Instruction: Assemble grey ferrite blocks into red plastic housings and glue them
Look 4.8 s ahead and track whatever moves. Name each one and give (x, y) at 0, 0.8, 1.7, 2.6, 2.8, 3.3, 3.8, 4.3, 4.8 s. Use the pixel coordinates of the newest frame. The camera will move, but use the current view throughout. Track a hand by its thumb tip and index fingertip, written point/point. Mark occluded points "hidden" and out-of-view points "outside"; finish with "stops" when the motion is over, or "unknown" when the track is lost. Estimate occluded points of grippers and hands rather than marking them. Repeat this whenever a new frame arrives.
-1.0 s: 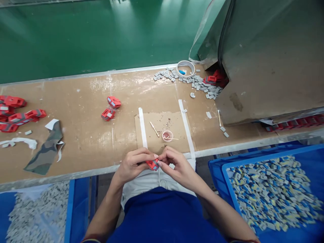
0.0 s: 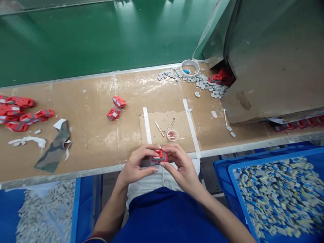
red plastic housing: (113, 114) (113, 114) (113, 114) (108, 125) (124, 140) (148, 143) (137, 150) (155, 149) (156, 150)
thin glue applicator stick: (178, 138) (178, 138) (178, 138) (178, 138) (178, 138) (179, 139) (175, 133) (177, 142) (163, 146)
left hand: (158, 168)/(158, 158) (154, 160)/(153, 162) (157, 164)/(160, 156) (115, 125)/(107, 121) (123, 135)/(121, 132) (151, 147)/(149, 138) (137, 149)/(143, 140) (156, 150)/(157, 146) (157, 151)/(158, 146)
right hand: (159, 163)/(159, 153) (158, 161)/(155, 155) (160, 159)/(160, 164) (285, 124)/(279, 124) (293, 128)/(288, 128) (190, 144)/(187, 139) (181, 134)/(176, 134) (185, 142)/(181, 142) (168, 147)/(164, 148)

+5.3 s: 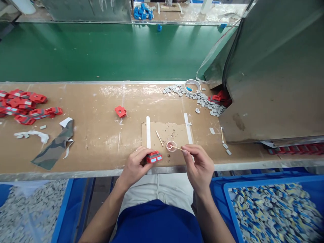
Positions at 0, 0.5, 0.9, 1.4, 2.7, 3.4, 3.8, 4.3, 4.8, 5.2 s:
red plastic housing: (154, 157) (153, 157) (152, 157) (145, 157) (152, 168) (152, 168) (155, 171) (155, 177) (157, 190) (161, 211)
small grey ferrite block: hidden hidden hidden hidden (159, 167) (157, 163) (157, 168) (159, 175) hidden hidden
left hand: (153, 159)/(156, 155) (152, 159)/(156, 155) (152, 160)/(155, 153) (147, 159)/(149, 146) (152, 169)/(157, 161) (154, 170)/(157, 161) (156, 173)/(161, 164) (155, 176)/(162, 174) (152, 193)/(155, 190) (154, 207)/(156, 214)
right hand: (181, 151)/(178, 151) (208, 115)/(207, 111) (209, 118)/(206, 116) (212, 119)/(206, 113) (159, 167)/(158, 168) (159, 167)/(154, 172) (159, 168)/(158, 173) (158, 176)/(161, 180) (156, 193)/(154, 181) (159, 210)/(156, 200)

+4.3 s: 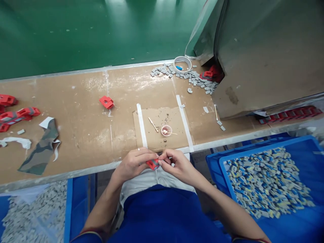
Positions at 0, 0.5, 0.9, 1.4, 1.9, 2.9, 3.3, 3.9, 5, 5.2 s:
red plastic housing: (152, 163) (155, 172) (160, 187) (167, 188) (167, 183) hidden hidden hidden hidden hidden
red plastic housing: (106, 102) (106, 102) (106, 102) (106, 102) (106, 102) (106, 131) (137, 135) (136, 142) (148, 144) (148, 144)
thin glue applicator stick: (171, 133) (171, 133) (171, 133) (171, 133) (171, 133) (171, 133) (171, 133) (170, 130) (161, 140) (156, 139)
left hand: (153, 162)/(159, 160) (151, 179)/(154, 175) (155, 191)/(158, 197) (164, 196)/(164, 183) (165, 188)/(172, 182) (110, 125)/(104, 121) (132, 129)/(138, 127) (147, 146)/(137, 137) (149, 144)/(151, 141) (150, 144)/(150, 141)
right hand: (156, 162)/(159, 165) (155, 178)/(152, 167) (160, 193)/(156, 185) (169, 199)/(171, 187) (172, 184)/(171, 189) (276, 118)/(270, 120) (198, 140)/(196, 137) (174, 131)/(170, 130) (169, 141)/(168, 142) (161, 141)/(160, 143)

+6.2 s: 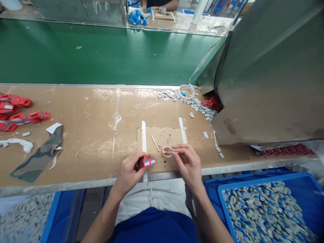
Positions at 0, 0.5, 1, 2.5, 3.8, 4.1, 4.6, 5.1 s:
red plastic housing: (147, 161) (146, 161) (146, 163) (150, 174) (151, 183) (150, 185) (151, 177) (150, 173)
small grey ferrite block: hidden hidden hidden (153, 170) (155, 179) (154, 180) hidden hidden
left hand: (149, 162)/(149, 159) (148, 162)/(148, 159) (147, 165)/(149, 160) (150, 173)/(154, 166) (151, 182)/(157, 178) (149, 182)/(156, 181) (149, 182)/(150, 176) (146, 176)/(145, 178)
right hand: (175, 154)/(172, 153) (195, 110)/(194, 108) (194, 118)/(192, 120) (155, 169)/(155, 174) (154, 180)/(157, 186) (151, 180)/(159, 187) (152, 184)/(152, 170) (150, 177)/(147, 166)

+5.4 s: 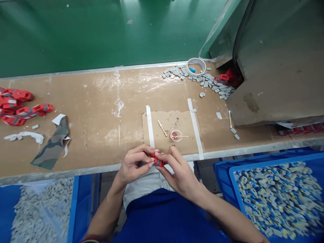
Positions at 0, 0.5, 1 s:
left hand: (153, 163)/(152, 167) (154, 161)/(153, 161) (153, 161)/(150, 165)

